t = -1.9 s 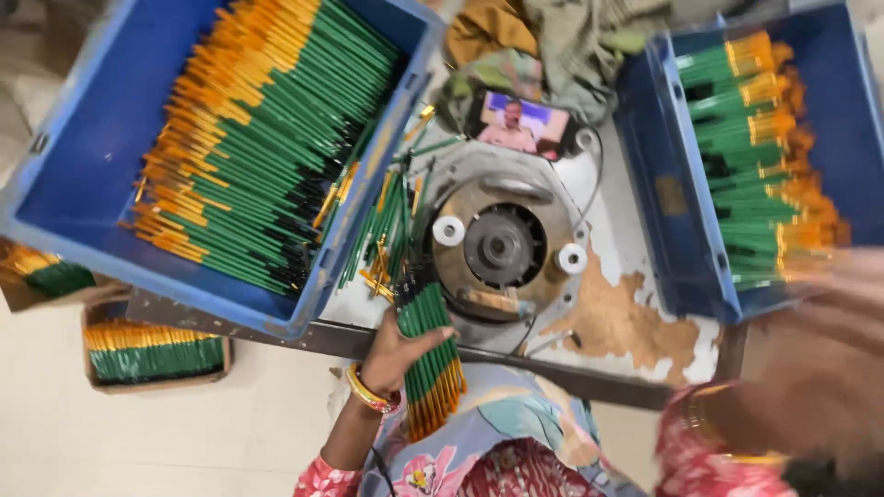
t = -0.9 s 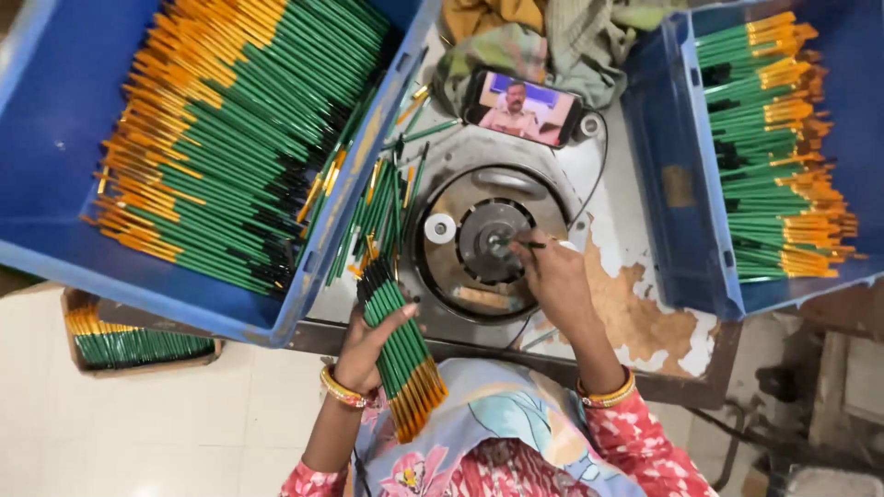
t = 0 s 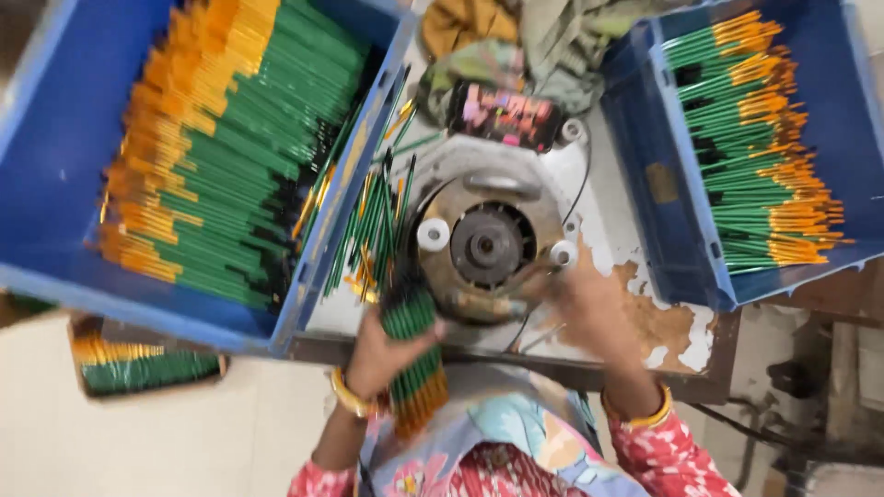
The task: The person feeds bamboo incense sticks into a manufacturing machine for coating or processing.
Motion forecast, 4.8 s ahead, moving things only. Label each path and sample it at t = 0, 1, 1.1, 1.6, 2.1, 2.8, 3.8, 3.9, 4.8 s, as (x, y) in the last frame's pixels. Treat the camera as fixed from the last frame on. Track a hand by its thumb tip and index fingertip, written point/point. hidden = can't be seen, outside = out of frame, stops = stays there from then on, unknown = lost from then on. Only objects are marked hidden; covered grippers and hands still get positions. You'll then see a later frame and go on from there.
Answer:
bundle of green paintbrushes with orange tips: (413, 353) (406, 368) (411, 367) (428, 375) (396, 363) (403, 367) (400, 364) (399, 369) (401, 361)
small bunch of green paintbrushes: (550, 280) (508, 257) (509, 260) (525, 310) (615, 286) (506, 265) (507, 267) (506, 273) (611, 265)
left hand: (436, 334)/(423, 311) (423, 347)/(420, 333) (431, 349)/(428, 328) (459, 377)/(454, 335) (398, 322)/(406, 310) (417, 345)/(419, 333) (419, 343)/(410, 316) (415, 343)/(412, 330) (419, 337)/(416, 331)
right hand: (553, 290)/(546, 284) (504, 261)/(507, 249) (507, 268)/(508, 257) (511, 322)/(521, 312) (595, 273)/(589, 274) (504, 270)/(507, 254) (505, 274)/(501, 251) (508, 285)/(503, 264) (577, 259)/(586, 254)

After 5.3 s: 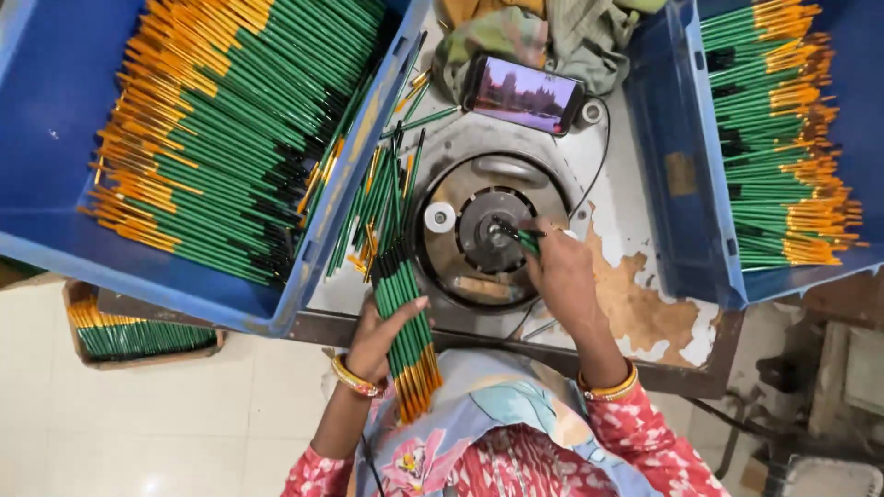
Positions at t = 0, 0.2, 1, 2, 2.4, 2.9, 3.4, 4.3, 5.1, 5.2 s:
small bunch of green paintbrushes: (526, 242) (530, 237) (639, 243) (560, 270) (633, 246) (532, 234) (549, 271) (527, 238) (611, 254) (633, 266)
left hand: (420, 304)/(416, 298) (420, 300)/(417, 286) (416, 295)/(413, 280) (447, 330)/(440, 302) (421, 296)/(417, 278) (425, 297)/(418, 280) (446, 332)/(444, 310) (424, 297)/(419, 286) (434, 298)/(427, 291) (426, 303)/(420, 283)
right hand: (527, 252)/(526, 231) (523, 248)/(529, 224) (605, 230)/(618, 224) (532, 244)/(538, 230) (595, 242)/(604, 236) (525, 246)/(527, 218) (514, 265)/(519, 242) (523, 250)/(527, 221) (566, 279)/(564, 268) (598, 237)/(609, 232)

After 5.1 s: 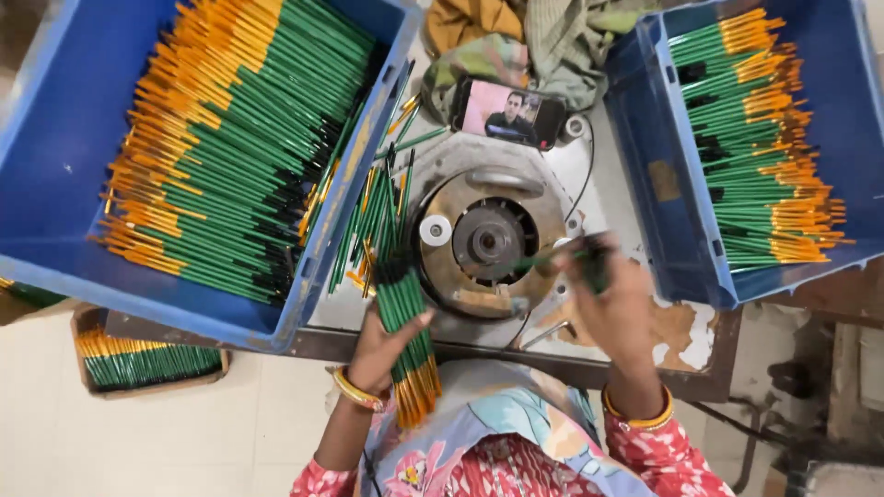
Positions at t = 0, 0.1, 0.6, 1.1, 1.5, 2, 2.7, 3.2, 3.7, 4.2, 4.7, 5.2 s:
small bunch of green paintbrushes: (591, 265) (611, 275) (516, 255) (504, 302) (534, 260) (510, 259) (546, 299) (516, 256) (521, 251) (610, 271) (513, 262) (503, 310)
left hand: (426, 318)/(420, 312) (418, 323)/(413, 304) (422, 313)/(412, 300) (443, 348)/(436, 330) (427, 323)/(419, 308) (419, 316)/(414, 302) (450, 349)/(448, 321) (426, 320)/(418, 320) (420, 331)/(421, 319) (421, 310)/(416, 311) (421, 315)/(417, 310) (446, 350)/(438, 341)
right hand: (551, 292)/(548, 281) (576, 249)/(586, 244) (514, 262)/(515, 235) (503, 287)/(510, 268) (533, 260)/(540, 234) (502, 262)/(511, 241) (517, 309)/(536, 297) (509, 268)/(515, 237) (511, 256)/(518, 234) (566, 255)/(577, 247) (508, 266)/(515, 244) (485, 324)/(478, 289)

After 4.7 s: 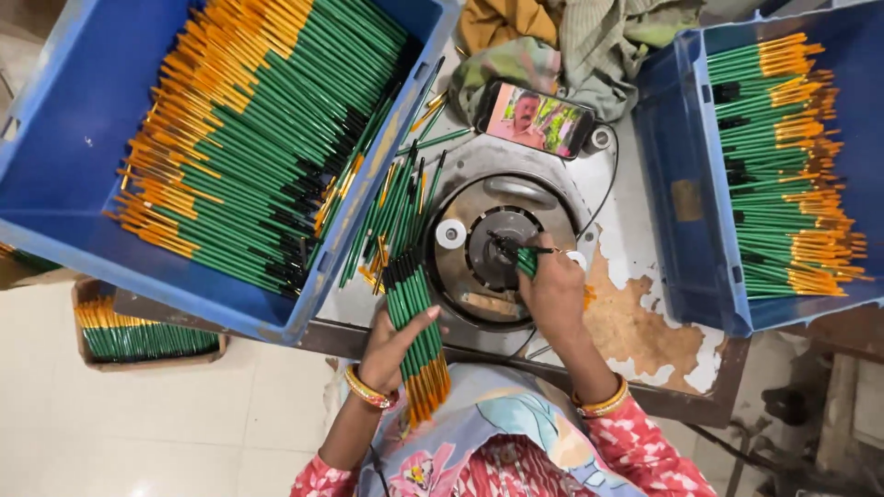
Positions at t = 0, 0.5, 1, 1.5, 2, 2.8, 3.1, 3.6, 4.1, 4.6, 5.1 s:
bundle of green paintbrushes with orange tips: (416, 340) (428, 349) (417, 337) (421, 342) (436, 334) (396, 329) (376, 315) (345, 275) hidden hidden hidden
small bunch of green paintbrushes: (529, 262) (520, 312) (535, 257) (533, 251) (544, 274) (569, 276) (556, 310) (761, 124) hidden hidden hidden
left hand: (433, 312)/(428, 306) (457, 348)/(449, 339) (437, 319)/(431, 308) (438, 329)/(437, 311) (458, 330)/(454, 309) (415, 316)/(403, 284) (391, 295)/(384, 278) (370, 253)/(352, 216) (254, 91)/(294, 37) (272, 125)/(283, 100) (259, 167)/(274, 140)
right hand: (524, 266)/(532, 244) (500, 325)/(496, 289) (531, 268)/(538, 230) (523, 262)/(534, 226) (509, 260)/(514, 264) (568, 232)/(562, 241) (534, 316)/(530, 301) (739, 128)/(766, 84) (740, 229)/(749, 228) (740, 227)/(747, 234) (745, 239)/(750, 243)

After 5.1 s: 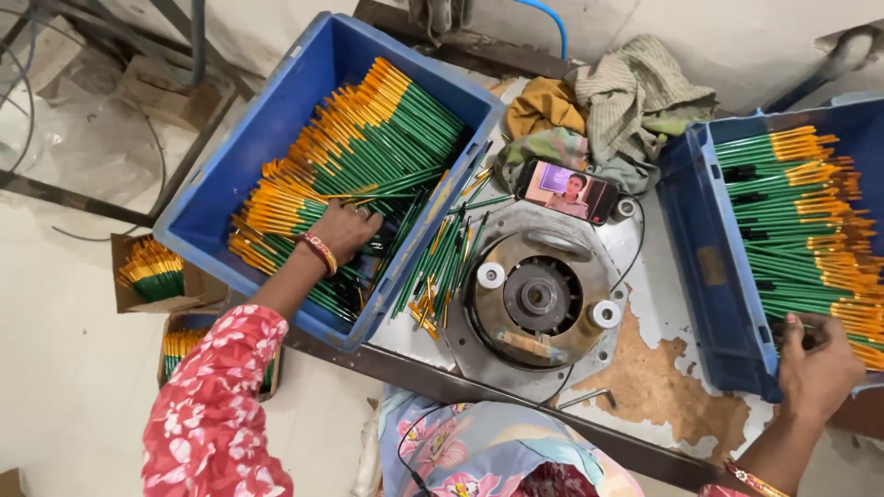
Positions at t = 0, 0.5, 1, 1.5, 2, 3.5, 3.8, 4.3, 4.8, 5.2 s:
thick bundle of green paintbrushes with orange tips: (325, 214) (380, 163) (307, 206) (272, 212) (364, 282) (385, 296) (392, 293) (380, 283) (376, 281) (331, 301)
single green paintbrush: hidden hidden hidden hidden hidden hidden hidden hidden (413, 259) (510, 234)
left hand: (356, 239)/(370, 220) (390, 187)/(377, 140) (323, 182)/(285, 157) (221, 177)/(221, 184) (296, 229)/(320, 197) (355, 222)/(371, 215) (363, 219)/(379, 213) (344, 222)/(361, 221) (342, 224)/(359, 224) (287, 239)/(307, 227)
right hand: (793, 331)/(801, 336) (788, 325)/(796, 334) (782, 356)/(778, 355) (773, 330)/(768, 330) (747, 328)/(753, 323) (420, 324)/(401, 299) (418, 302)/(425, 284) (436, 317)/(415, 295) (426, 310)/(411, 292) (568, 226)/(568, 219)

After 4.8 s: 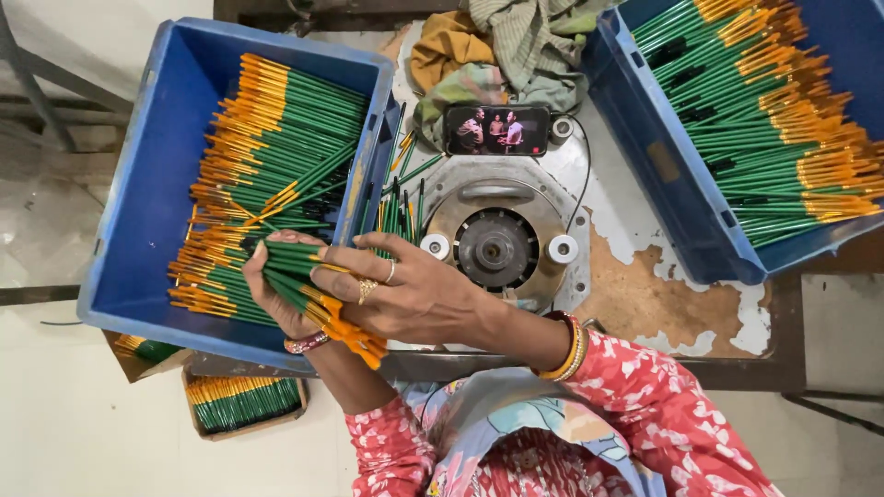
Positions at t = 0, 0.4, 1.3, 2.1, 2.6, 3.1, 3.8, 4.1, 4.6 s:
thick bundle of green paintbrushes with orange tips: (318, 293) (278, 329) (317, 320) (438, 375) (457, 372) (442, 382) (448, 382) (458, 387) (441, 386)
single green paintbrush: (325, 269) (425, 203) hidden hidden hidden hidden hidden hidden hidden
few green paintbrushes with black ends: hidden hidden hidden hidden (549, 278) (529, 264) (520, 259) (495, 342) (527, 270)
left hand: (256, 247)/(275, 240) (202, 284)/(219, 265) (249, 261)/(269, 244) (436, 340)/(425, 312) (474, 343)/(461, 318) (446, 341)/(442, 319) (453, 350)/(443, 318) (483, 366)/(468, 327) (447, 344)/(444, 329)
right hand: (360, 318)/(335, 306) (484, 173)/(481, 164) (372, 300)/(344, 280) (407, 237)/(408, 206) (550, 297)/(543, 275) (530, 269)/(530, 262) (512, 267)/(506, 259) (506, 345)/(496, 319) (534, 275)/(531, 266)

